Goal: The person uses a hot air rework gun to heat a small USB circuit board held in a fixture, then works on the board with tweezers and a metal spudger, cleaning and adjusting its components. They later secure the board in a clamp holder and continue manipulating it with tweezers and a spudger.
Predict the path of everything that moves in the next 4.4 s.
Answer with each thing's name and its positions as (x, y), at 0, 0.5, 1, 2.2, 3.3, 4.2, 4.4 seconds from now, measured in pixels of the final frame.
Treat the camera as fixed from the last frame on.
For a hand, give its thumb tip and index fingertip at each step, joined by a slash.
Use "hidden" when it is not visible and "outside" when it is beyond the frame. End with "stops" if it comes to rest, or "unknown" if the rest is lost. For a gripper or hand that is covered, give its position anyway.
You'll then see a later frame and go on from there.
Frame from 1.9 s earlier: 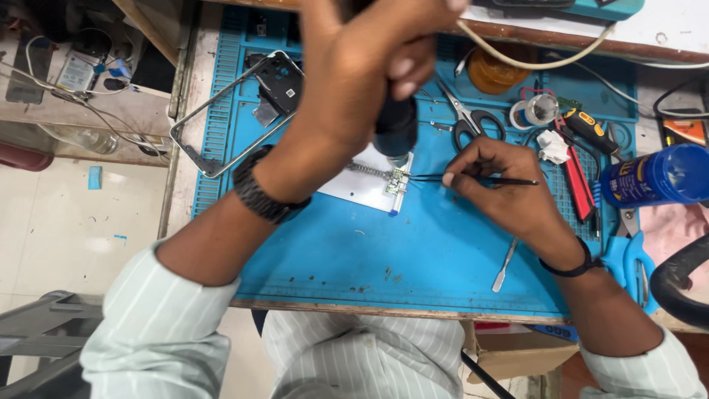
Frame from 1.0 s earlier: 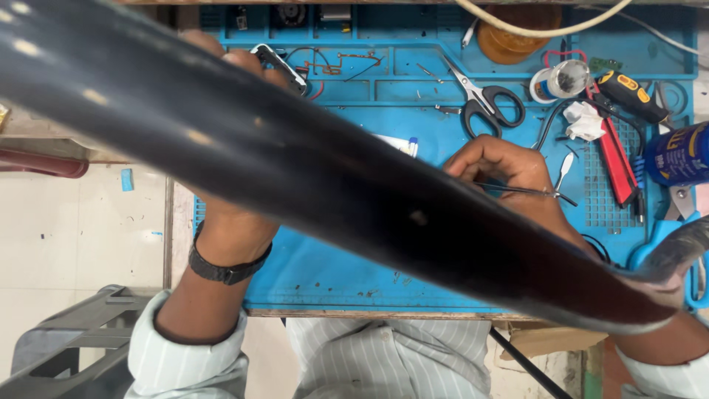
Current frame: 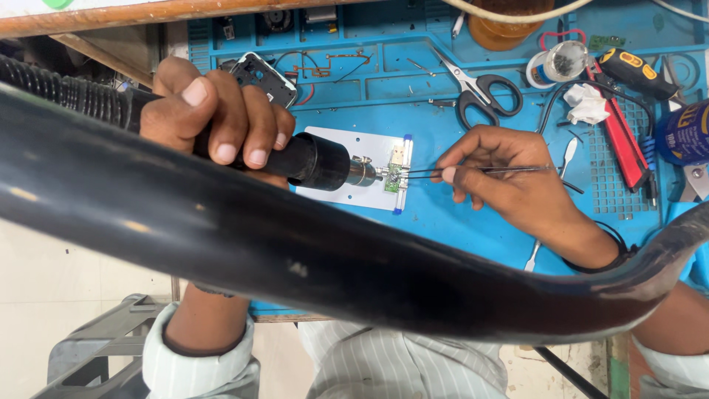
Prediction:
left hand: (200, 93)/(203, 137) (197, 86)/(203, 133) (195, 95)/(200, 128) (192, 100)/(197, 143) (194, 100)/(200, 141) (177, 97)/(192, 141) (169, 99)/(183, 143)

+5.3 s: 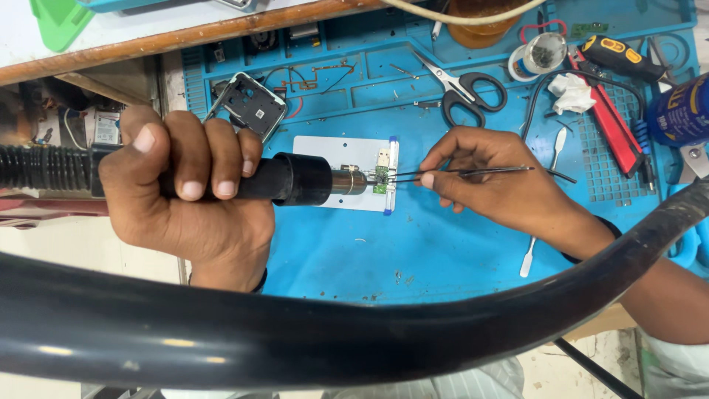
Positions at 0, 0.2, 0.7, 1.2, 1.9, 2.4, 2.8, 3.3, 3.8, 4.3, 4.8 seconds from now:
black tweezers: (463, 173) (463, 174) (464, 181) (466, 182) (459, 203) (454, 212) (454, 213) (463, 206) (451, 166) (453, 169) (463, 163)
right hand: (426, 184)/(427, 176) (428, 185)/(427, 176) (429, 195)/(421, 179) (432, 195)/(424, 179) (431, 215)/(422, 191) (426, 210)/(424, 196) (426, 212)/(426, 198) (428, 206)/(432, 188) (427, 172)/(423, 149) (428, 173)/(425, 153) (430, 162)/(433, 146)

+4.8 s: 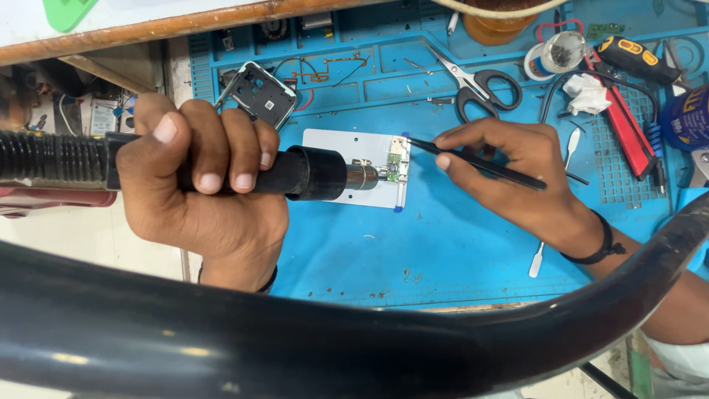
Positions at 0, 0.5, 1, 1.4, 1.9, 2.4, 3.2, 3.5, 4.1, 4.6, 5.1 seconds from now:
black tweezers: (476, 163) (478, 189) (474, 194) (474, 182) (481, 171) (482, 175) (479, 183) (478, 184) (480, 174) (478, 170) (480, 161)
right hand: (442, 161)/(445, 145) (441, 192)/(441, 177) (439, 197)/(441, 183) (440, 187)/(442, 171) (447, 174)/(441, 168) (447, 178)/(441, 171) (443, 188)/(437, 176) (441, 187)/(436, 177) (445, 179)/(440, 170) (447, 173)/(442, 166) (448, 161)/(443, 161)

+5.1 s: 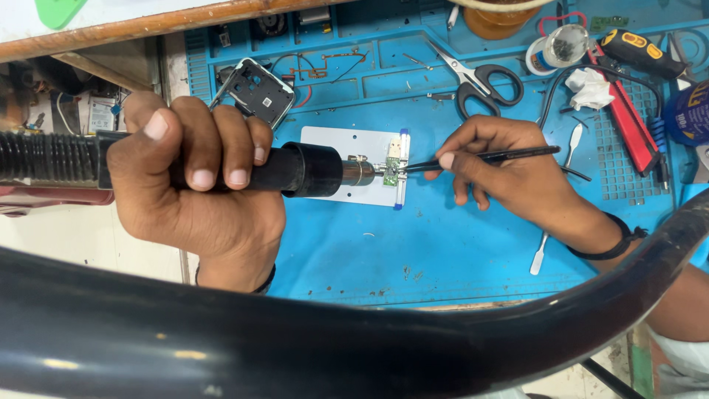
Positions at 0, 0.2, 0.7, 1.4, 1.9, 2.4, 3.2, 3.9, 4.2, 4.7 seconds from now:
black tweezers: (481, 158) (481, 156) (481, 148) (479, 173) (478, 185) (475, 174) (471, 205) (477, 192) stops
left hand: (155, 120)/(179, 160) (158, 126)/(177, 157) (148, 124)/(169, 157) (163, 128)/(180, 159) (162, 125)/(182, 160) (169, 130)/(185, 164) (168, 128)/(180, 160) (171, 121)/(187, 161) stops
right hand: (449, 158)/(443, 158) (450, 153)/(444, 157) (454, 141)/(446, 156) (444, 177)/(440, 169) (441, 190)/(437, 173) (439, 187)/(433, 174) (437, 205)/(446, 193) (445, 200)/(444, 186) stops

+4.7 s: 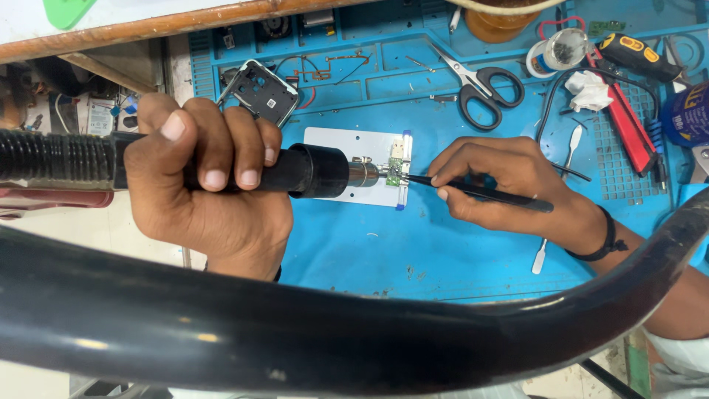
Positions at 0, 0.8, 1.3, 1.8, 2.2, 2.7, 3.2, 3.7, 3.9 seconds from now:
black hot air rework gun: (277, 171) (270, 170) (271, 170) (268, 172) (269, 170) (261, 171) (264, 170) (286, 128) hidden
black tweezers: (479, 192) (465, 212) (470, 215) (479, 207) (475, 211) (472, 197) (485, 201) (494, 245) (496, 257)
left hand: (173, 119)/(188, 164) (165, 125)/(180, 157) (165, 124)/(181, 160) (158, 120)/(179, 159) (160, 121)/(178, 157) (154, 129)/(170, 161) (154, 130)/(171, 160) (138, 43)/(164, 99) outside/(213, 6)
right hand: (448, 204)/(445, 189) (435, 205)/(446, 199) (440, 211)/(446, 205) (442, 204)/(448, 195) (437, 209)/(443, 198) (436, 197)/(443, 186) (445, 198)/(457, 188) (483, 247)/(492, 250) (502, 189)/(490, 187)

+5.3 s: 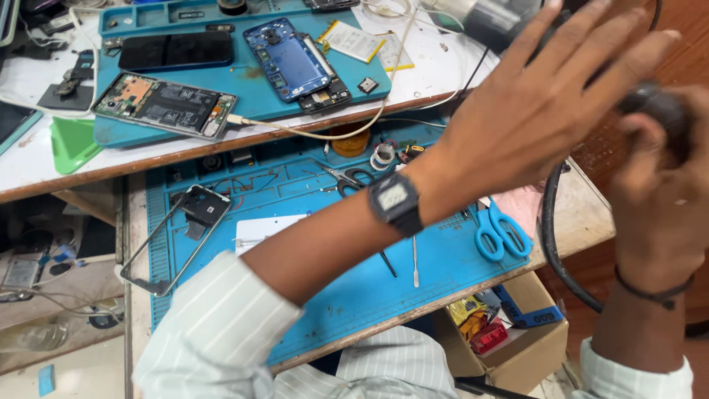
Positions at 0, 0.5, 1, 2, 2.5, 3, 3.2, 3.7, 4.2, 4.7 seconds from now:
black hot air rework gun: (554, 47) (611, 17) outside outside hidden hidden hidden hidden hidden hidden
black tweezers: (384, 259) (384, 259) (384, 259) (384, 259) (384, 259) (384, 259) (384, 259) (384, 259) (384, 259) (362, 233)
left hand: (598, 104)/(651, 30) (412, 320)/(412, 304) (263, 332)/(248, 312) (261, 350)/(257, 320) (250, 352)/(234, 344) (259, 355)/(247, 348) (257, 350)/(245, 340) (259, 304)/(247, 293) (236, 280)/(226, 268) (237, 275)/(223, 260)

